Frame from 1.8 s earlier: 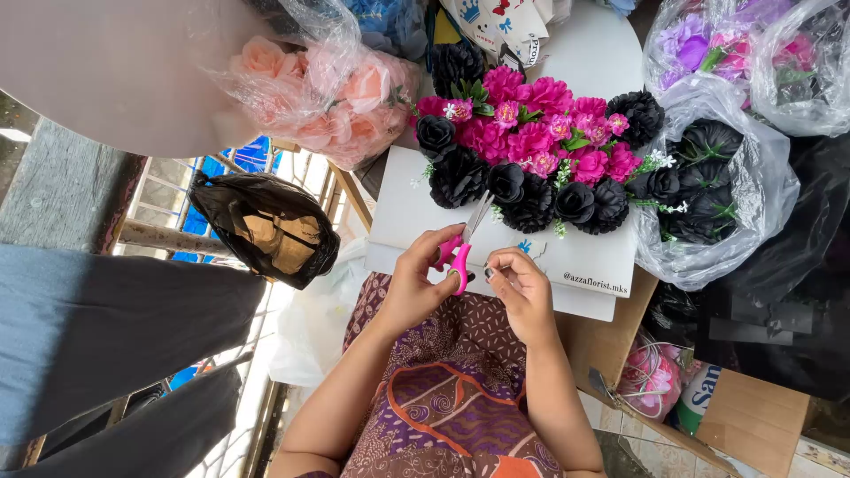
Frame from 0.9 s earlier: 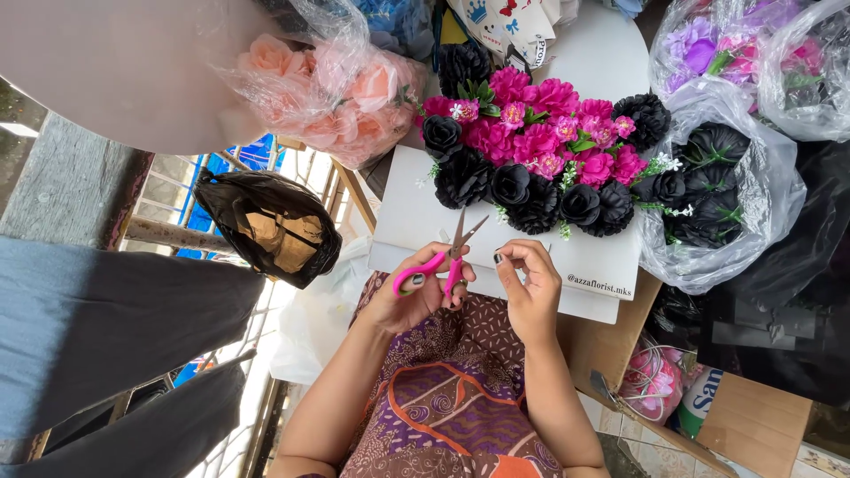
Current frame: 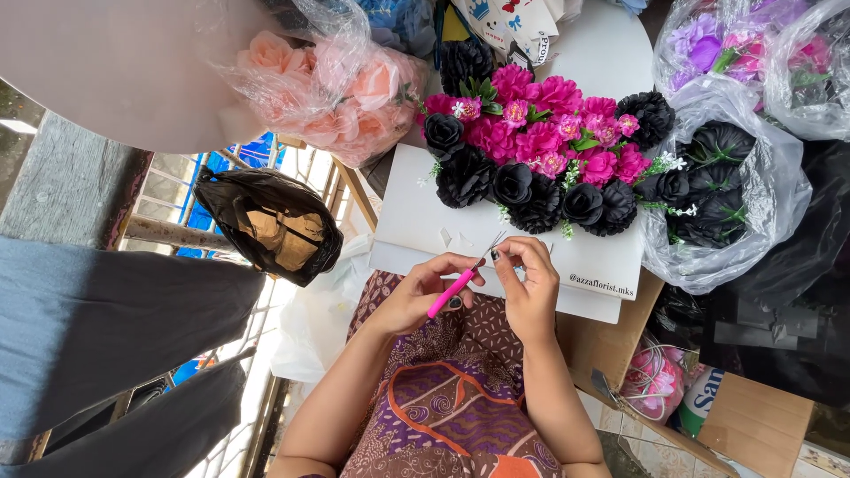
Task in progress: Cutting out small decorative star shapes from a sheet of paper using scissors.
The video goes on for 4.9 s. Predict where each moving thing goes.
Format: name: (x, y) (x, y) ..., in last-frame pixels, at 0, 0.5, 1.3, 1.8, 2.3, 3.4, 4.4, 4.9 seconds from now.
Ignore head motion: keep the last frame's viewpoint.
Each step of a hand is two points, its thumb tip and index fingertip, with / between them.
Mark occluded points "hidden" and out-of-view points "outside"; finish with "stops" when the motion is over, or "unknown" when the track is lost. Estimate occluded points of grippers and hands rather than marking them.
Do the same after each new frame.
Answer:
pink-handled scissors: (465, 278) (467, 278) (460, 276) (459, 280) (457, 281) (410, 257) (415, 257) (442, 257)
small blue and white paper cutout: (495, 252) (496, 252) (503, 248) (488, 262) (486, 262) (484, 238) stops
left hand: (458, 301)/(479, 263) (456, 305)/(480, 264) (442, 294)/(477, 270) (437, 282)/(466, 283) (438, 282)/(461, 285) (400, 273)/(420, 251) (414, 277)/(426, 248) (437, 279)/(448, 248)
right hand: (495, 250)/(494, 252) (495, 251)/(496, 252) (504, 249)/(503, 245) (495, 261)/(492, 257) (488, 258)/(485, 258) (469, 242)/(468, 234) (476, 240)/(469, 235) (488, 243)/(478, 229)

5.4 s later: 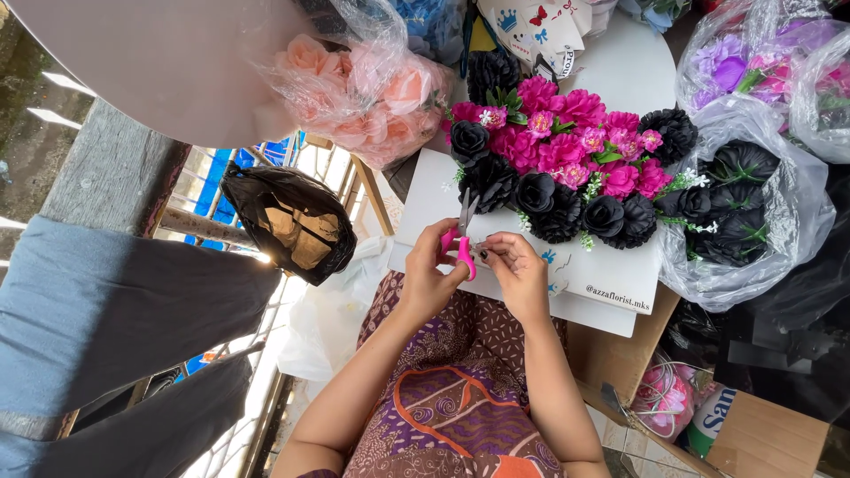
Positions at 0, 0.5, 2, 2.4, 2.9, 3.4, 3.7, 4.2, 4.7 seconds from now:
pink-handled scissors: (462, 240) (447, 231) (446, 226) (465, 237) (473, 241) (506, 255) (504, 251) (502, 245) (488, 275)
small blue and white paper cutout: (481, 250) (490, 240) (503, 247) (493, 254) (514, 265) (520, 274) (523, 275) (517, 279) (539, 268)
left hand: (461, 261)/(453, 219) (452, 251)/(439, 212) (455, 251)/(441, 212) (469, 263)/(457, 222) (489, 268)/(470, 225) (504, 283)/(503, 236) (500, 277)/(502, 230) (502, 275)/(503, 227) (492, 303)/(492, 255)
right hand: (484, 252)/(487, 240) (499, 245)/(481, 239) (515, 260)/(502, 238) (499, 256)/(487, 247) (518, 272)/(518, 270) (523, 288)/(523, 280) (524, 281)/(533, 273) (511, 285)/(520, 268) (547, 270)/(548, 266)

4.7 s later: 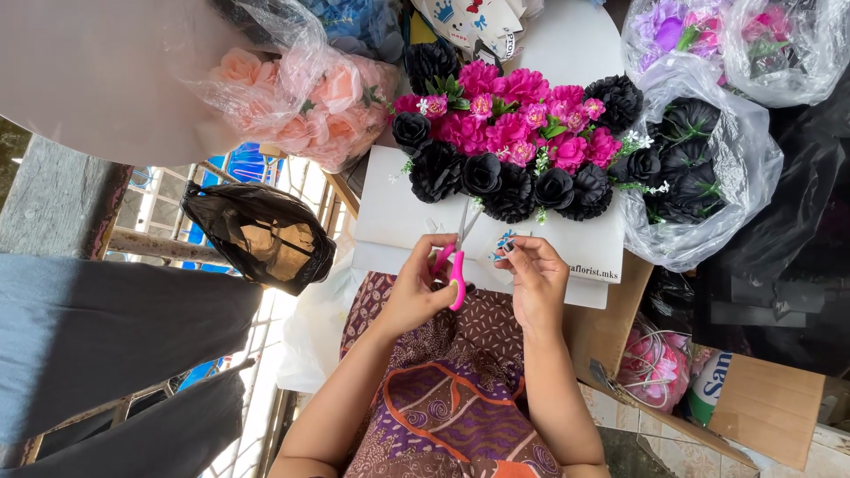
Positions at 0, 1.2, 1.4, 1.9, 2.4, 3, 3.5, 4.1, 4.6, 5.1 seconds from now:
pink-handled scissors: (454, 258) (480, 276) (479, 277) (478, 277) (480, 276) (479, 273) (478, 271) (475, 273) stops
left hand: (461, 285)/(456, 237) (469, 305)/(485, 258) (470, 304)/(486, 260) (470, 303)/(483, 258) (472, 301)/(484, 255) (473, 301)/(483, 254) (470, 300)/(482, 254) (466, 301)/(479, 257) stops
right hand: (511, 245)/(512, 241) (515, 240)/(540, 237) (514, 242)/(540, 239) (508, 243)/(539, 243) (509, 243)/(542, 244) stops

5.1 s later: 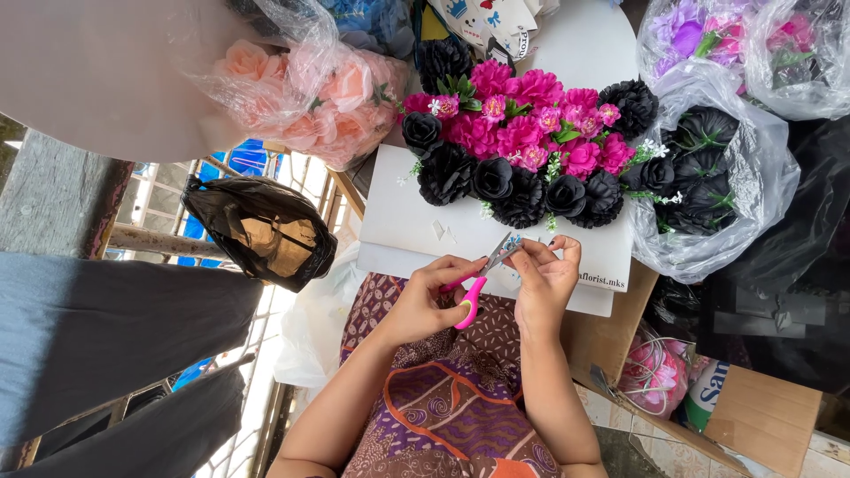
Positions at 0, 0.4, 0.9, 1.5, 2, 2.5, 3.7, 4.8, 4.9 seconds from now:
pink-handled scissors: (478, 279) (476, 278) (475, 277) (480, 273) (478, 276) (478, 273) (466, 232) (484, 285) (481, 283)
small blue and white paper cutout: (511, 244) (514, 241) (515, 240) (512, 239) (510, 241) (509, 242) (493, 255) (508, 244) (508, 245)
left hand: (469, 308)/(483, 260) (463, 305)/(481, 264) (464, 304)/(482, 265) (469, 300)/(485, 259) (468, 305)/(485, 260) (468, 301)/(484, 257) (481, 259)/(460, 210) (473, 317)/(486, 260) (470, 315)/(485, 260)
right hand: (513, 244)/(555, 246) (517, 241)/(559, 243) (516, 241)/(558, 242) (512, 240)/(555, 243) (515, 240)/(558, 244) (509, 244)/(552, 246) (488, 258)/(492, 264) (512, 243)/(545, 227) (509, 243)/(546, 227)

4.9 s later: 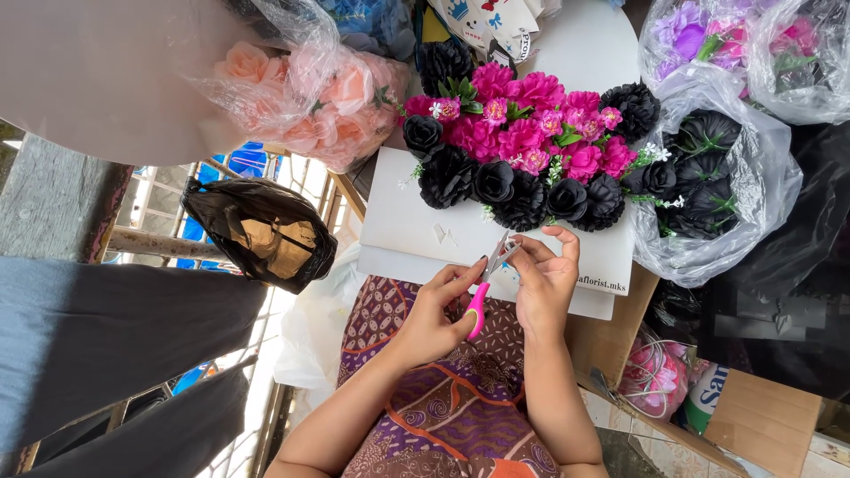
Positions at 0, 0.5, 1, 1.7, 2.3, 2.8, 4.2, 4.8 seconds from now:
pink-handled scissors: (482, 285) (472, 280) (468, 280) (467, 279) (467, 279) (466, 278) (416, 263) (377, 253)
small blue and white paper cutout: (509, 247) (504, 251) (504, 249) (503, 250) (503, 249) (502, 250) (468, 242) (445, 238)
left hand: (471, 317)/(486, 263) (456, 309)/(478, 261) (453, 306)/(478, 265) (453, 306)/(479, 267) (451, 304)/(477, 262) (452, 307)/(477, 268) (408, 287)/(431, 250) (375, 279)/(385, 235)
right hand: (510, 246)/(547, 229) (507, 250)/(545, 230) (508, 251)/(544, 233) (507, 252)/(546, 237) (507, 252)/(547, 238) (505, 251)/(545, 240) (468, 240)/(462, 242) (451, 240)/(449, 242)

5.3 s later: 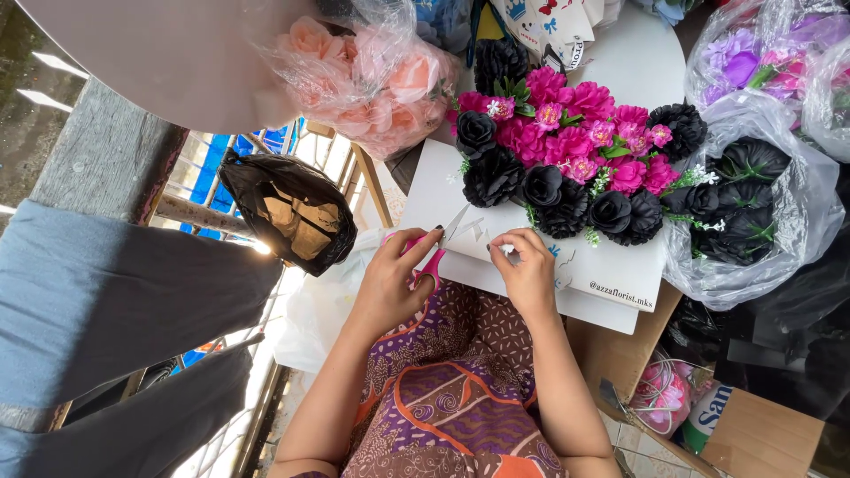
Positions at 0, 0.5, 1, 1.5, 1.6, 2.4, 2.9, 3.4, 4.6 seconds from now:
pink-handled scissors: (432, 256) (444, 262) (483, 288) (500, 261) (500, 261) (492, 273) (503, 291) stops
small blue and white paper cutout: (505, 248) (500, 239) (514, 256) (530, 245) (531, 245) (534, 253) stops
left hand: (425, 275)/(441, 230) (435, 283)/(449, 236) (473, 315)/(495, 275) (470, 275)/(478, 262) (489, 286)/(497, 263) (488, 304)/(495, 248) (488, 318)/(508, 271) stops
right hand: (492, 249)/(492, 247) (503, 242)/(491, 239) (517, 253)/(504, 256) (531, 247)/(526, 250) (532, 249)/(526, 253) (533, 255)/(540, 237) (543, 252)/(563, 242) (540, 255)/(573, 237) (541, 255)/(576, 243)

